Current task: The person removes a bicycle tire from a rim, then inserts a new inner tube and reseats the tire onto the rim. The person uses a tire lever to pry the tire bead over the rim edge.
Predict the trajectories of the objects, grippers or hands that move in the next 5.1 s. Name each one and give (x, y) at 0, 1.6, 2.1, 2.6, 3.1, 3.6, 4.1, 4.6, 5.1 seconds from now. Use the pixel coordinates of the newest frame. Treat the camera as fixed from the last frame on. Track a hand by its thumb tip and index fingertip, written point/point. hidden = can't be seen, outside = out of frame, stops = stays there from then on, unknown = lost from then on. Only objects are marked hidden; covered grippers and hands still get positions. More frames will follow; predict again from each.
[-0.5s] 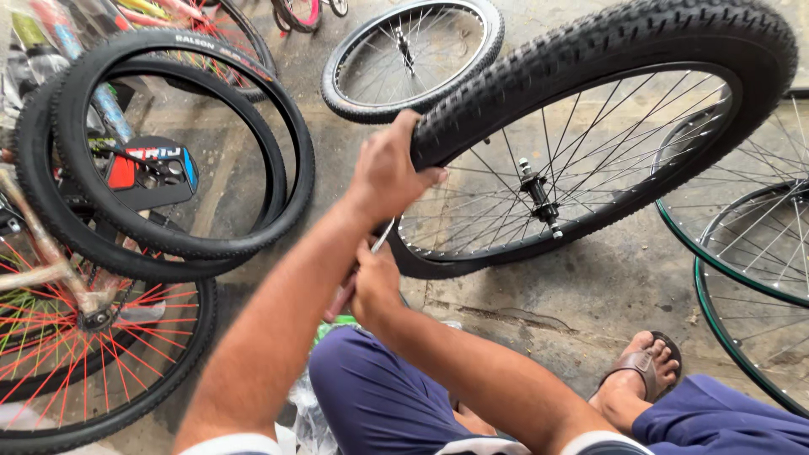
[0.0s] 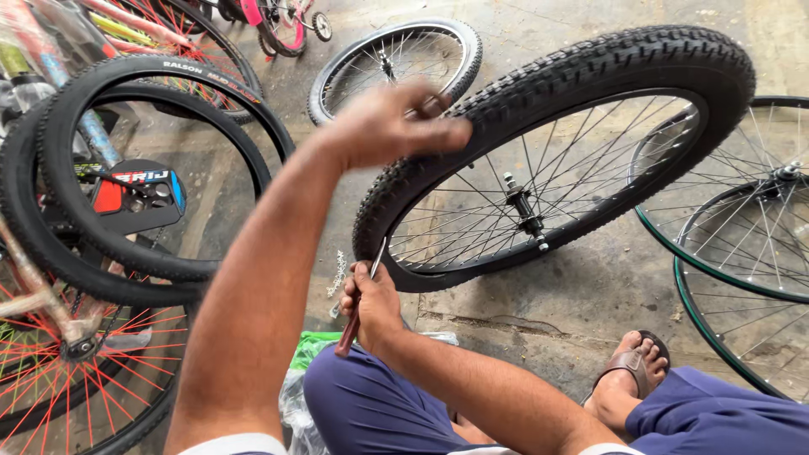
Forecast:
spoked bicycle wheel with knobby black tire: (544, 171) (512, 170) (514, 170) (522, 167) (528, 166) (534, 158) (533, 157) (538, 155) (524, 166)
screwdriver-like lever with red-brown handle: (362, 297) (485, 218) (492, 203) (499, 187) (507, 170) (465, 169) (459, 178) (470, 177) (541, 125)
left hand: (468, 146)/(440, 106) (426, 186)/(400, 136) (448, 153)/(428, 128) (446, 163)/(424, 129) (428, 173)/(405, 136) (418, 176)/(399, 141) (418, 180)/(398, 146) (425, 179)/(402, 156) (424, 189)/(406, 153)
right hand: (360, 265)/(355, 269) (491, 231)/(481, 225) (448, 33)/(443, 33) outside (479, 155)/(476, 143) (442, 148)/(433, 140) (441, 158)/(433, 145) (448, 157)/(436, 155) (514, 137)/(518, 143)

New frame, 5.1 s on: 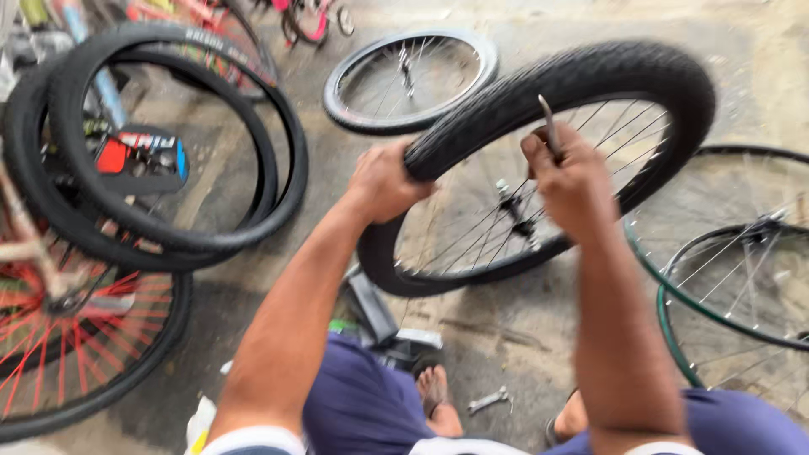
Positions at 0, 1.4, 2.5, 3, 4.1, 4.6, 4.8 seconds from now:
screwdriver-like lever with red-brown handle: (554, 139) (421, 282) (366, 296) (411, 259) (361, 300) (353, 291) (369, 286)
left hand: (433, 187)/(419, 151) (433, 199)/(419, 168) (422, 224)/(386, 192) (408, 216)/(389, 199) (411, 235)/(395, 202) (435, 188)/(418, 160) (443, 179)/(412, 154)
right hand: (526, 148)/(529, 154) (410, 249)/(398, 259) (384, 245)/(379, 255) (403, 263)/(395, 269) (386, 251)/(373, 262) (382, 244)/(369, 252) (383, 245)/(374, 247)

